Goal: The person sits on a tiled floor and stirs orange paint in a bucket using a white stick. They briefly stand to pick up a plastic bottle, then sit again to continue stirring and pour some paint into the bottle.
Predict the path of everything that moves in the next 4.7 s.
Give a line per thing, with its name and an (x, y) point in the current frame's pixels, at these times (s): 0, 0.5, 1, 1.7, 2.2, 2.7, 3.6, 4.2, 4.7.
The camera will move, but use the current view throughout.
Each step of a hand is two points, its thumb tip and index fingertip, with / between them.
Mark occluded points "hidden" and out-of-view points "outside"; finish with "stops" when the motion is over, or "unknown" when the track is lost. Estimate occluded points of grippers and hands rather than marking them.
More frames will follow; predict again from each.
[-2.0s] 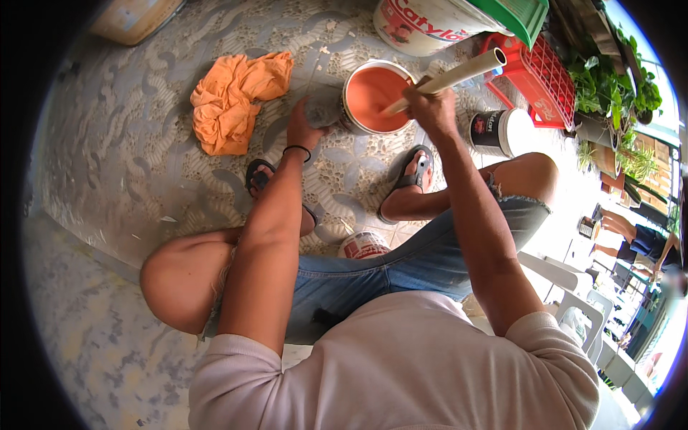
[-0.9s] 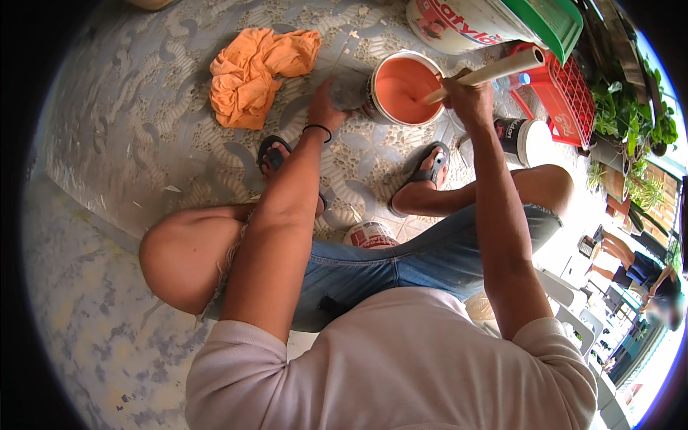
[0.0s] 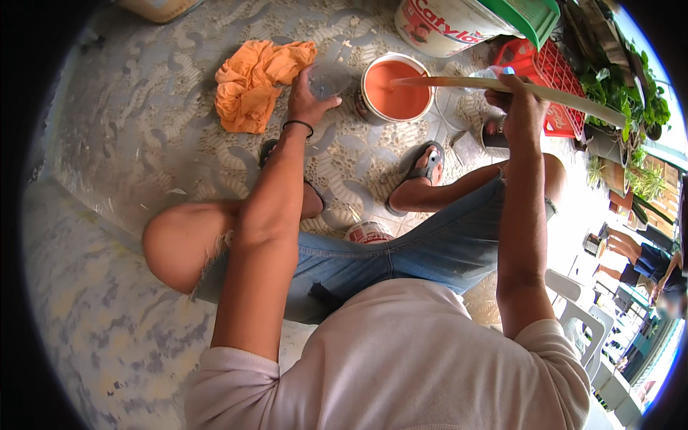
white pipe stirring stick: (516, 88) (549, 103) (563, 101) (543, 43) (534, 44) (532, 46) (521, 49) (507, 24) (506, 27)
clear cut plastic bottle: (329, 81) (346, 85) (388, 78) (392, 79) (391, 78) (390, 79) (388, 77) (381, 75) (373, 70)
left hand: (341, 98)/(319, 63) (362, 104)/(352, 60) (378, 101)/(374, 55) (390, 107)/(388, 54) (389, 103)/(385, 52) (389, 103)/(385, 52) (387, 101)/(380, 52) (382, 98)/(372, 51) (373, 94)/(361, 49)
right hand: (507, 75)/(504, 76) (565, 98)/(557, 97) (589, 100)/(578, 96) (478, 39)/(497, 37) (462, 45)/(483, 38) (465, 41)/(481, 33) (434, 49)/(450, 44) (440, 16)/(461, 20) (454, 8)/(471, 15)

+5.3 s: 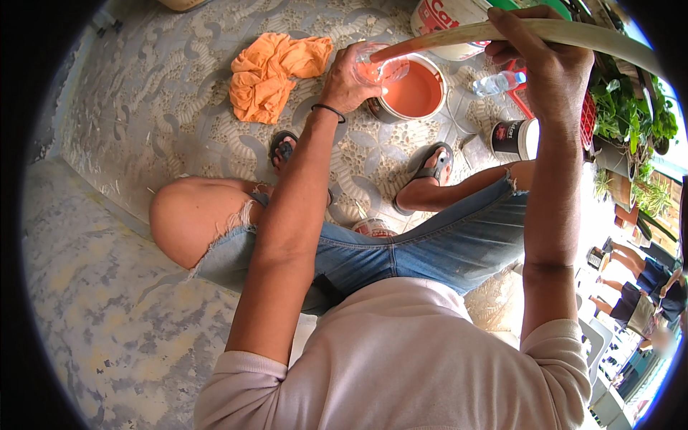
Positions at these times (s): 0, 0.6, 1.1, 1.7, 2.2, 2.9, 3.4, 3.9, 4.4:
white pipe stirring stick: (521, 29) (529, 34) (526, 37) (537, 87) (494, 67) (475, 72) (477, 76) (472, 78) (486, 87)
clear cut plastic bottle: (381, 66) (381, 65) (381, 66) (380, 63) (344, 67) (341, 99) stops
left hand: (385, 90)/(374, 45) (384, 90)/(372, 44) (384, 90)/(371, 45) (390, 90)/(375, 47) (362, 85)/(330, 58) (356, 114)/(332, 90) (367, 134)/(359, 124) (366, 108)/(368, 100) (376, 108)/(383, 96)
right hand: (503, 7)/(513, 13) (517, 19)/(516, 17) (518, 22)/(517, 21) (576, 104)/(568, 99) (472, 57)/(472, 60) (450, 60)/(444, 66) (449, 69)/(439, 71) (451, 71)/(431, 63) (456, 75)/(439, 68)

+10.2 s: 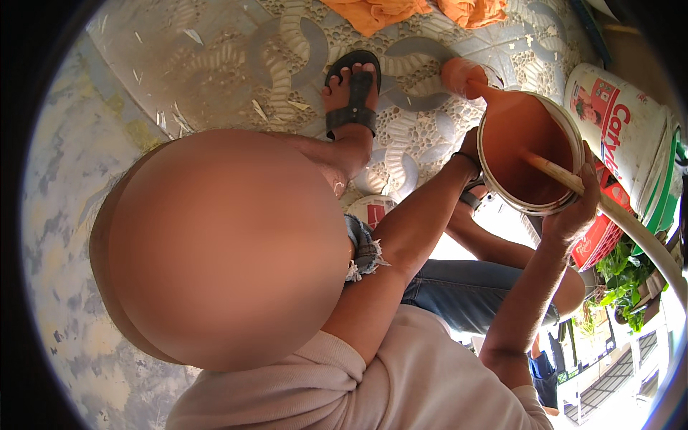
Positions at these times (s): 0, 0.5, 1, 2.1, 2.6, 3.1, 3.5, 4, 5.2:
white pipe stirring stick: (613, 210) (613, 209) (611, 213) (591, 228) (596, 232) (601, 228) (604, 222) (609, 216) (613, 134)
right hand: (590, 165)/(581, 141) (589, 166)/(582, 140) (593, 173)/(580, 140) (579, 197)/(573, 183) (562, 188)/(562, 183) (549, 92)/(553, 97) (540, 86)/(538, 89) (525, 90)/(518, 92) (517, 91)/(513, 98)

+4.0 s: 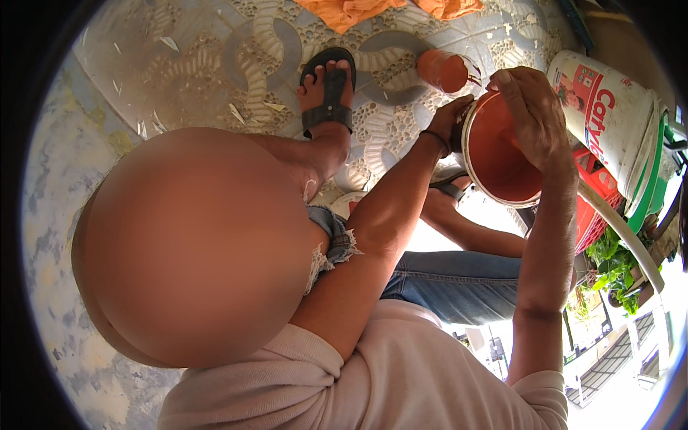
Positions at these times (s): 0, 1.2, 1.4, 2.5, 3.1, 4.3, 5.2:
white pipe stirring stick: (597, 202) (597, 120) (598, 120) (596, 105) (599, 93) (604, 118) (583, 108)
right hand: (502, 78)/(496, 81) (494, 80)/(491, 87) (492, 82)/(491, 90) (453, 186)/(476, 155) (488, 113)/(505, 96) (515, 116)/(525, 95) (466, 179)/(484, 150)

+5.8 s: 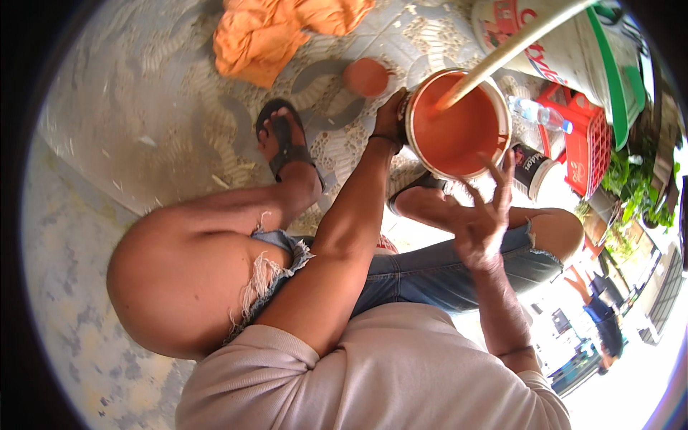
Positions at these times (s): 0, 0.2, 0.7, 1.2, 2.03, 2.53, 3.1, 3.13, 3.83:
white pipe stirring stick: (513, 47) (490, 60) (527, 80) (507, 79) (536, 141) (501, 226) (408, 149) (408, 151) (400, 166)
open bucket of orange paint: (456, 125) (447, 126) (452, 126) (448, 121) (445, 119) (465, 115) (459, 98) stops
left hand: (402, 89)/(418, 94) (402, 88)/(420, 89) (409, 78)/(429, 76) (408, 74)/(422, 76) (419, 91)/(438, 101) (444, 95)/(454, 104) (438, 80)/(445, 91) (445, 85)/(451, 95) (452, 85)/(455, 92)
right hand: (455, 194)/(475, 162) (526, 147)/(522, 138) (533, 155)/(509, 136) (512, 144)/(493, 133) (536, 132)/(538, 123) (493, 216)/(514, 187) (567, 250)/(554, 241) (557, 238)/(539, 227) (552, 199)/(539, 186)

